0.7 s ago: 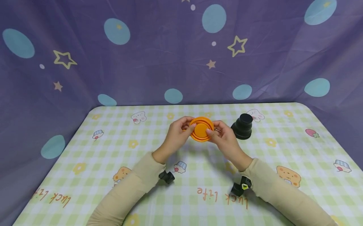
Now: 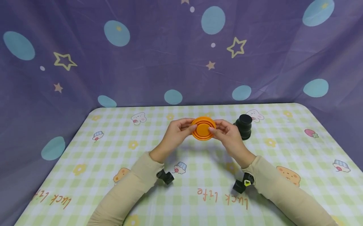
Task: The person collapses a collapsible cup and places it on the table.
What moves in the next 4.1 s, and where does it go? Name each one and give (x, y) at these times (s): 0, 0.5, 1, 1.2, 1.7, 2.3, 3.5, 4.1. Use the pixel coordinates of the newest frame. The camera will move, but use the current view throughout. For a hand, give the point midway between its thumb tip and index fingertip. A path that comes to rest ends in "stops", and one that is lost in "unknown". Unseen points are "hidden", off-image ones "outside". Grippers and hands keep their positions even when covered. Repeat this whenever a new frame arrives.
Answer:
orange collapsible cup: (203, 129) (203, 130) (204, 132) (204, 132) (205, 130) (209, 127) (210, 128) (211, 124)
left hand: (193, 124) (193, 126) (192, 130) (193, 130) (194, 129) (195, 126) (202, 127) (205, 123)
right hand: (205, 126) (205, 126) (207, 127) (206, 126) (202, 126) (205, 124) (215, 126) (247, 117)

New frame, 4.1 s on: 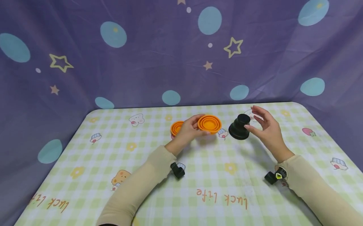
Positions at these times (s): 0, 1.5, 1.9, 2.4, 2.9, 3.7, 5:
black collapsible cup: (240, 127) (240, 127) (240, 127) (238, 124) (234, 123) (215, 132) (205, 138)
left hand: (204, 124) (207, 127) (207, 126) (206, 125) (208, 121) (204, 123) (195, 126)
right hand: (245, 117) (238, 130) (238, 129) (238, 127) (233, 125) (214, 133) (209, 127)

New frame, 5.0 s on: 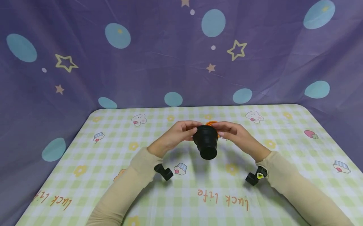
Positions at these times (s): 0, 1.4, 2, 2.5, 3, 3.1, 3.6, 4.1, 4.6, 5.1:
black collapsible cup: (206, 141) (207, 142) (206, 139) (207, 136) (210, 133) (209, 133) (205, 138) (206, 143) (209, 135) (208, 136)
right hand: (210, 130) (205, 134) (205, 132) (208, 128) (211, 125) (210, 126) (207, 131) (204, 136) (210, 129) (210, 128)

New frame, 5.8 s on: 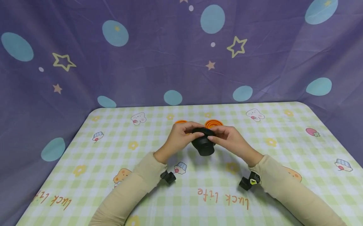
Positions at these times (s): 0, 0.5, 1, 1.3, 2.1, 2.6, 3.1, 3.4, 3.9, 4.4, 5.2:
black collapsible cup: (204, 141) (203, 142) (206, 135) (205, 135) (203, 138) (204, 138) (207, 134) (207, 134) (205, 135) stops
right hand: (203, 135) (202, 138) (207, 131) (207, 131) (205, 133) (205, 133) (208, 128) (208, 128) (206, 129) (206, 129) (204, 134)

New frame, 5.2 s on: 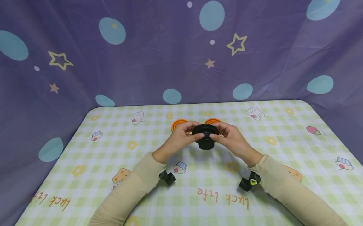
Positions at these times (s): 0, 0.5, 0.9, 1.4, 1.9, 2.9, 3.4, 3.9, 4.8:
left hand: (200, 132) (201, 133) (200, 130) (199, 125) (200, 126) (200, 128) (201, 129) (198, 125) (201, 132)
right hand: (204, 133) (204, 134) (204, 133) (206, 129) (209, 124) (206, 132) (204, 133) (208, 126) (202, 136)

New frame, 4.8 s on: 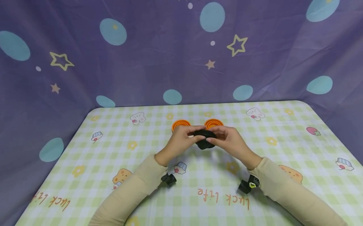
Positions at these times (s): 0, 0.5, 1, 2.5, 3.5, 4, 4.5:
right hand: (203, 136) (204, 134) (205, 131) stops

